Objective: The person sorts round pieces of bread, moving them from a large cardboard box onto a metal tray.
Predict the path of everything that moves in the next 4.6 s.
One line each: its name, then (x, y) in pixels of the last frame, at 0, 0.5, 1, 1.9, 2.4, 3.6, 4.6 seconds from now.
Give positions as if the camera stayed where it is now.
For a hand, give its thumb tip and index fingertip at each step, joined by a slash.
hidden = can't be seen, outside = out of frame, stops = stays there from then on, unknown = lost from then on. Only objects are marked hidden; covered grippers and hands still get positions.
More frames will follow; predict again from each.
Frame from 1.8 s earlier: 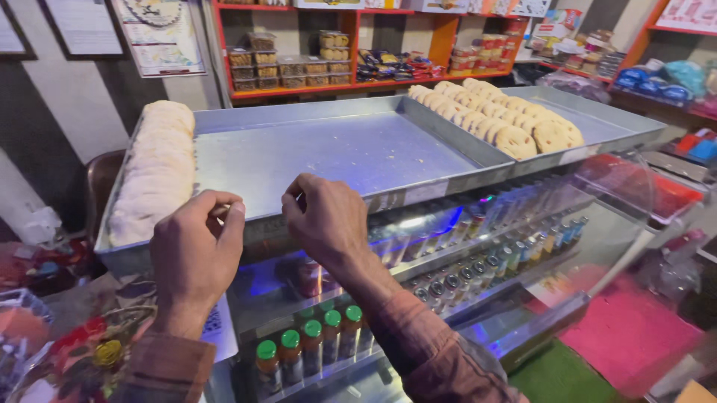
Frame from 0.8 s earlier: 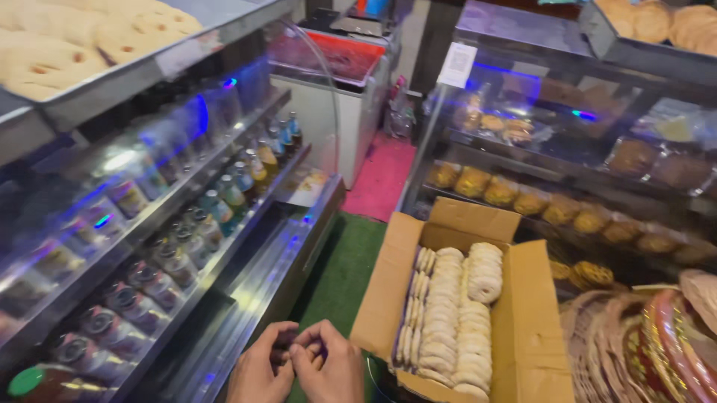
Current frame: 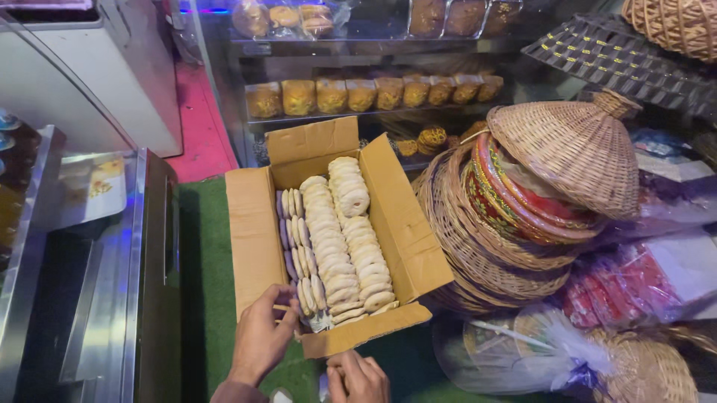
round white bread with almond: (354, 203) (354, 203) (354, 203) (354, 203) (349, 208) (346, 220) (250, 326)
left hand: (296, 304)/(298, 296) (323, 284)/(324, 276) (337, 309)/(349, 300) (348, 223)/(334, 213) (354, 223)/(341, 213) (342, 219)/(330, 217) (253, 332)/(215, 324)
right hand: (333, 366)/(332, 369) (374, 276)/(374, 275) (382, 260)/(377, 261) (363, 215)/(357, 193) (362, 215)/(354, 199) (358, 216)/(354, 202) (261, 320)/(235, 297)

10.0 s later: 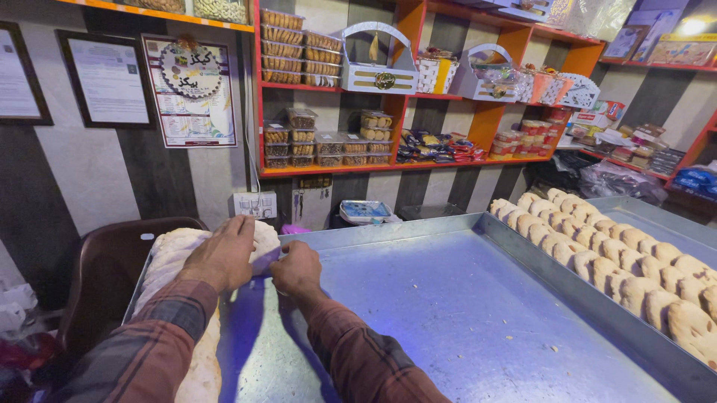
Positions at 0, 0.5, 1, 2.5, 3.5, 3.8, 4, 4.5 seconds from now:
round white bread with almond: (263, 245) (264, 247) (271, 256) (392, 362) hidden hidden hidden hidden
left hand: (249, 258)/(252, 222) (248, 256)/(247, 227) (264, 291)/(269, 276) outside outside outside outside outside
right hand: (272, 263)/(281, 253) (275, 269)/(285, 253) (288, 275)/(294, 257) outside outside outside outside outside

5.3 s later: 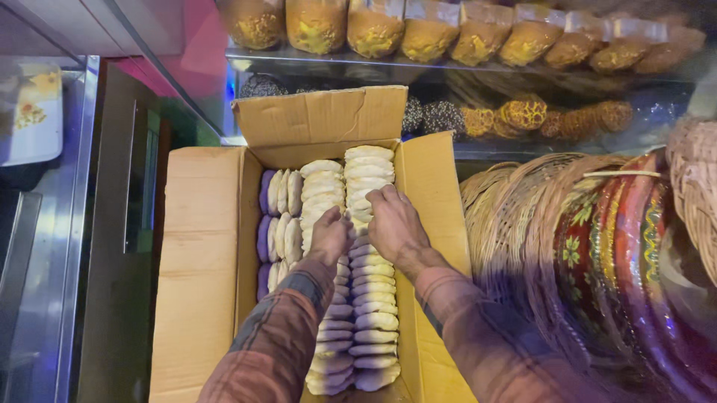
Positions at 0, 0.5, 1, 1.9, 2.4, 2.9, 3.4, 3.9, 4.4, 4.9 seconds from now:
round white bread with almond: (361, 208) (358, 214) (357, 220) (344, 249) (335, 250) (335, 265) (307, 299) (220, 370) outside hidden
left hand: (356, 223)/(343, 209) (356, 228)/(350, 211) (351, 240)/(347, 220) (344, 243)/(332, 225) (338, 248)/(327, 242) (339, 270)/(325, 259) (300, 312)/(280, 278) (216, 371)/(203, 331) outside unknown
right hand: (377, 218)/(368, 198) (376, 220)/(366, 201) (368, 226)/(361, 219) (348, 253)/(346, 219) (326, 280)/(344, 225) (324, 291)/(346, 236) (317, 301)/(319, 265) (242, 364)/(245, 321) outside unknown

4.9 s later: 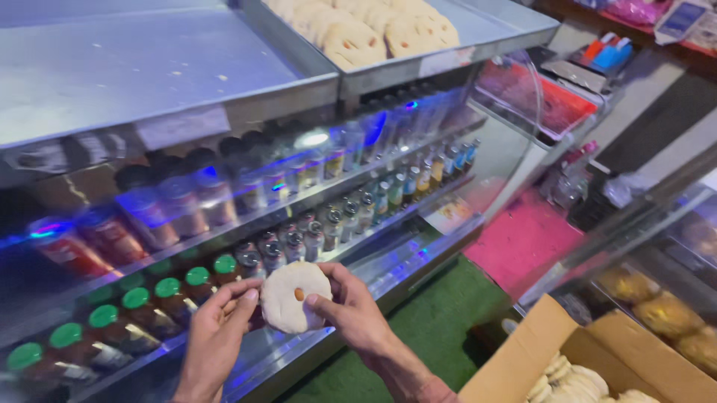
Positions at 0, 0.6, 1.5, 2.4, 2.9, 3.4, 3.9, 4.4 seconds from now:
round white bread with almond: (296, 297) (6, 127) outside outside outside outside outside outside
left hand: (255, 293)/(263, 282) outside outside outside outside outside outside outside
right hand: (308, 299)/(306, 272) (17, 121)/(18, 81) outside outside outside outside outside outside

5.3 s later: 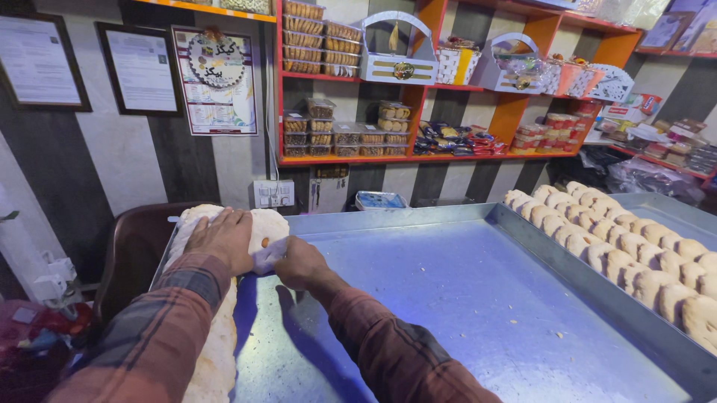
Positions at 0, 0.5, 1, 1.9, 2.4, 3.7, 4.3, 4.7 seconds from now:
left hand: (249, 252)/(248, 213) (246, 253)/(251, 211) (280, 272)/(290, 237) (285, 302)/(266, 264) (285, 290)/(256, 263) (294, 288)/(283, 272) (353, 301)/(348, 289) (396, 336)/(388, 328)
right hand: (272, 266)/(274, 260) (279, 261)/(288, 246) (284, 270)/(285, 246) (275, 263)/(281, 237) (294, 256)/(279, 230) (312, 256)/(298, 237) (350, 276)/(335, 265) (404, 305)/(381, 295)

